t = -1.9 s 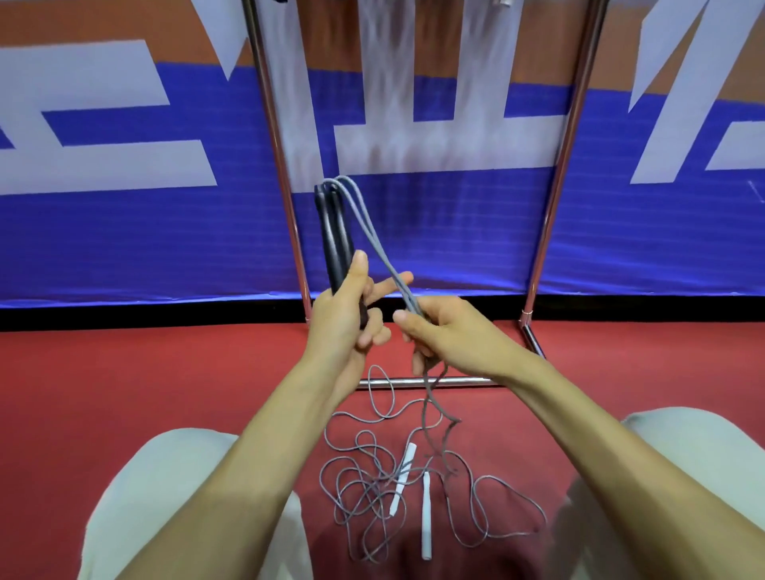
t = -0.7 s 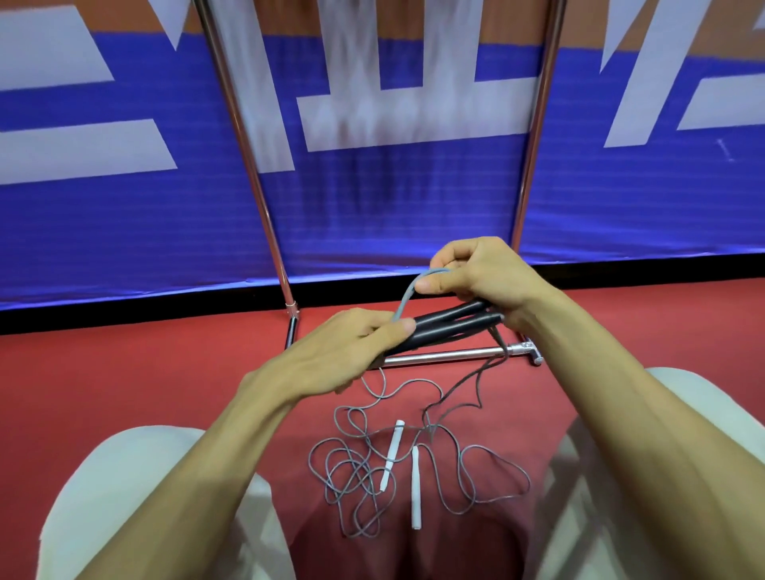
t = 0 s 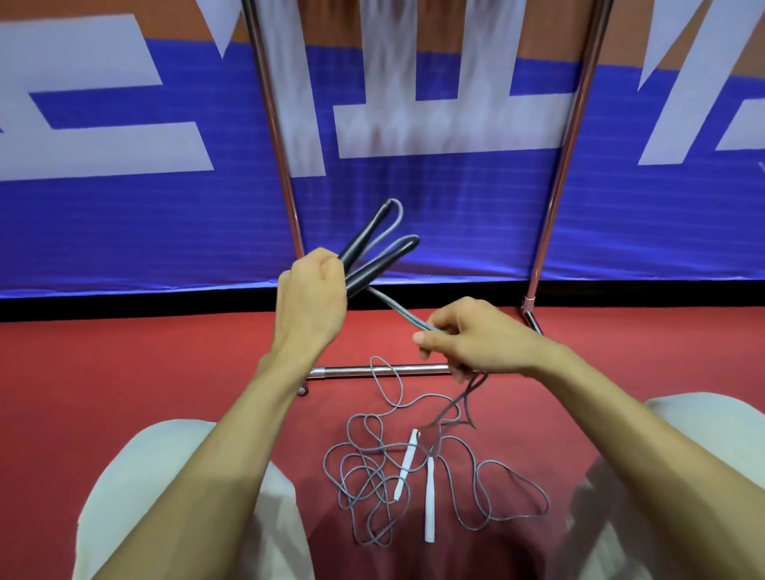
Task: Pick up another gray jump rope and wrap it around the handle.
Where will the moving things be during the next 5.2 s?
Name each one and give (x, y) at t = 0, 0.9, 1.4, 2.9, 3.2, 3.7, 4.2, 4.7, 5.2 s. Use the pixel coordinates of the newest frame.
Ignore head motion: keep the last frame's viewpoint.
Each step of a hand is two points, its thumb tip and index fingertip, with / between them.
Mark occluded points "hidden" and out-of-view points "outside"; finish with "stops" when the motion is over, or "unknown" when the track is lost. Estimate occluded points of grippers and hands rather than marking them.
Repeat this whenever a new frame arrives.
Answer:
gray jump rope with black handles: (362, 265) (441, 339) (417, 270) (438, 287) (389, 265) (401, 311) (437, 351) (433, 283) (387, 290)
left hand: (327, 259)/(333, 286) (431, 366)/(420, 356) (395, 284)/(421, 253) (435, 323)/(436, 268) (385, 289)/(380, 284) (407, 329)/(383, 312) (449, 381)/(395, 353) (416, 307)/(427, 232) (390, 306)/(364, 294)
right hand: (413, 337)/(426, 358) (435, 302)/(461, 313) (446, 269)/(425, 294) (441, 297)/(436, 297) (424, 331)/(445, 354) (443, 318)/(440, 319) (439, 317)/(470, 303) (443, 293)/(434, 307) (461, 364)/(462, 375)

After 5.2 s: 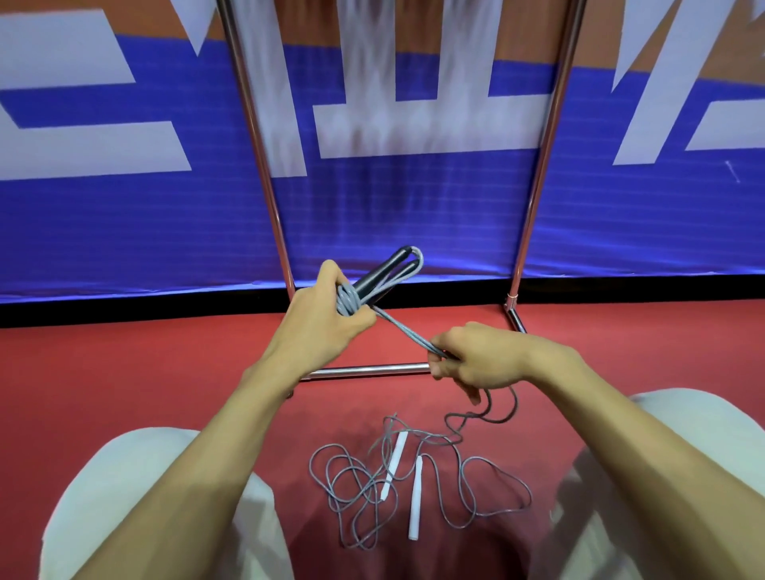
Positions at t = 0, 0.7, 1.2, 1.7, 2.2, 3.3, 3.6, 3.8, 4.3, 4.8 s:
gray jump rope with black handles: (366, 291) (424, 359) (405, 284) (373, 300) (409, 355) (383, 309) (390, 341) (413, 365) (412, 315) (381, 303)
left hand: (369, 306)/(343, 294) (445, 392)/(415, 360) (396, 298)/(401, 246) (380, 316)/(360, 304) (418, 383)/(402, 362) (393, 323)/(379, 306) (388, 358)/(388, 336) (414, 394)/(393, 370) (426, 342)/(419, 312) (405, 321)/(384, 305)
right hand: (441, 362)/(441, 374) (413, 304)/(456, 306) (418, 279)/(421, 310) (428, 362)/(421, 366) (411, 328)/(420, 320) (430, 355)/(434, 358) (418, 337)/(408, 337) (411, 339)/(420, 324) (442, 312)/(430, 311) (417, 349)/(441, 360)

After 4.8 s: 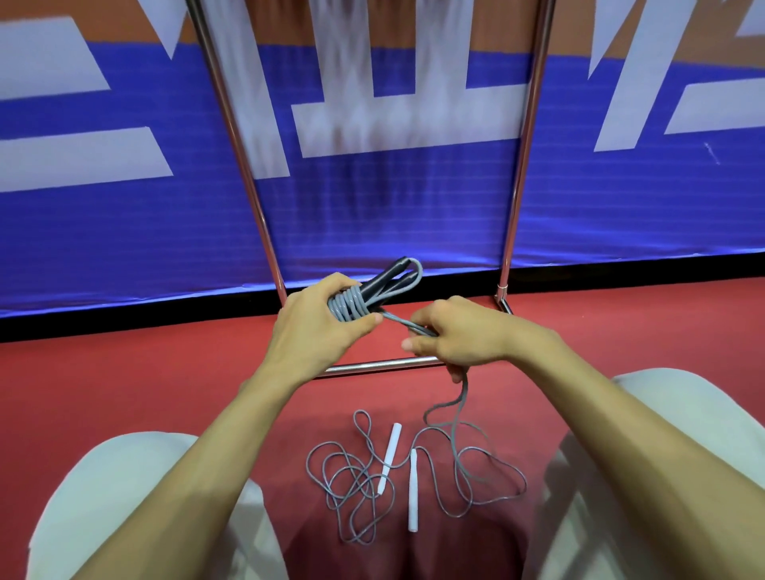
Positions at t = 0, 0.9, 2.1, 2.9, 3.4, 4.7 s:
gray jump rope with black handles: (362, 299) (392, 360) (365, 320) (376, 311) (360, 305) (364, 317)
left hand: (386, 316)/(365, 300) (414, 375)/(381, 370) (375, 329)/(365, 306) (396, 305)/(393, 265) (384, 310)/(364, 299) (382, 293)/(381, 243)
right hand: (400, 342)/(424, 352) (390, 353)/(420, 287) (391, 343)/(413, 343) (425, 290)/(410, 303) (408, 332)/(428, 348) (408, 312)/(414, 318)

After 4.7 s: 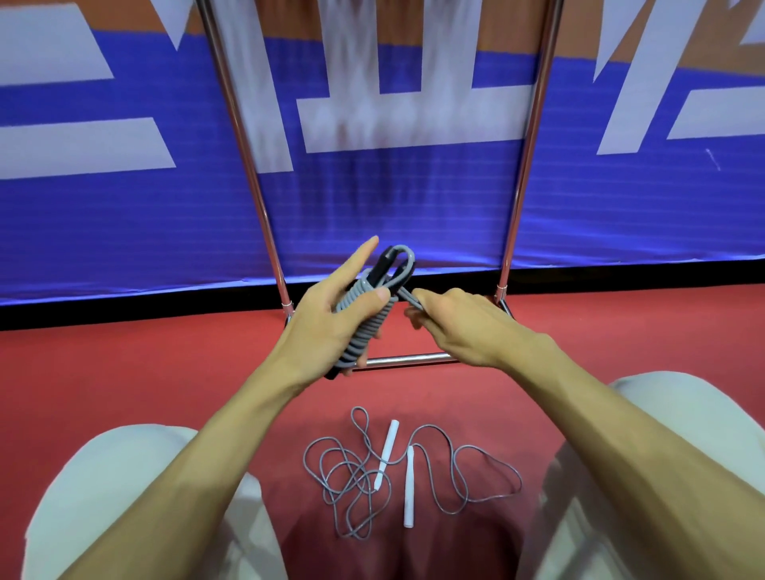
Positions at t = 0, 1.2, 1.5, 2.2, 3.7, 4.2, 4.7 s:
gray jump rope with black handles: (368, 313) (378, 331) (369, 332) (369, 333) (393, 346) (426, 310) (524, 129)
left hand: (387, 289)/(387, 240) (396, 282)/(404, 318) (382, 278)/(398, 319) (385, 292)/(397, 312) (408, 327)/(398, 346) (399, 255)/(427, 259) (495, 22)/(515, 10)
right hand: (411, 309)/(417, 316) (447, 228)/(435, 260) (442, 235)/(400, 250) (404, 286)/(421, 276) (425, 262)/(424, 280) (437, 207)/(440, 228) outside

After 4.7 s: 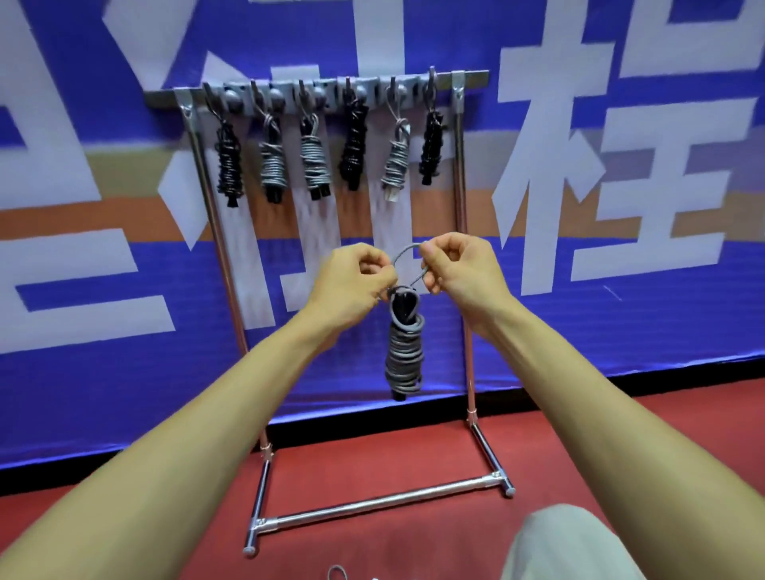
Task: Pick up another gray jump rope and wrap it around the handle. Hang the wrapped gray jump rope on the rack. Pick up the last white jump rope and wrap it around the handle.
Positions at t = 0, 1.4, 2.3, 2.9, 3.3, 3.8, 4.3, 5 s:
gray jump rope with black handles: (405, 344) (391, 152) (387, 207) hidden hidden hidden hidden hidden
jump rope with white handles: (339, 573) (339, 573) (339, 573) (339, 573) (362, 558) (341, 532) (319, 493) (320, 462)
left hand: (389, 276)/(395, 276) (381, 107)/(392, 110) (349, 429)/(361, 424) (354, 568)/(363, 566) outside (347, 546)/(338, 542) (304, 445)/(301, 447) (330, 474)/(343, 461)
right hand: (422, 244)/(422, 258) (402, 95)/(397, 92) (398, 397)/(393, 396) (397, 556)/(389, 562) outside outside (389, 480)/(389, 488) (344, 411)/(342, 410)

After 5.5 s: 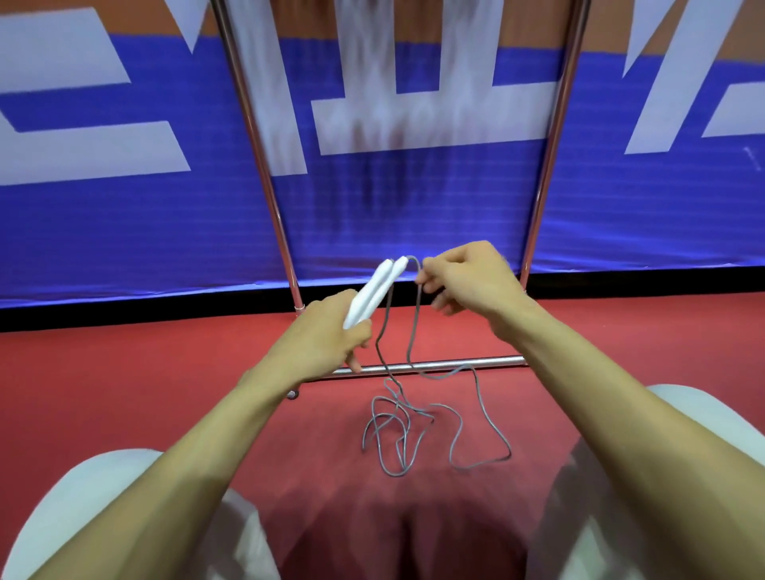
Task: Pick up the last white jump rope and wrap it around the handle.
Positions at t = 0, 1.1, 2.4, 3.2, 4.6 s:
jump rope with white handles: (375, 299) (219, 256) (274, 233) (388, 317) (382, 329)
left hand: (368, 324)/(364, 324) (228, 230)/(236, 242) (289, 232)/(294, 246) (390, 278)/(384, 341) (377, 312)/(364, 347)
right hand: (427, 265)/(421, 283) (379, 314)/(410, 332) (345, 315)/(383, 347) (405, 285)/(419, 285) (405, 300)/(404, 310)

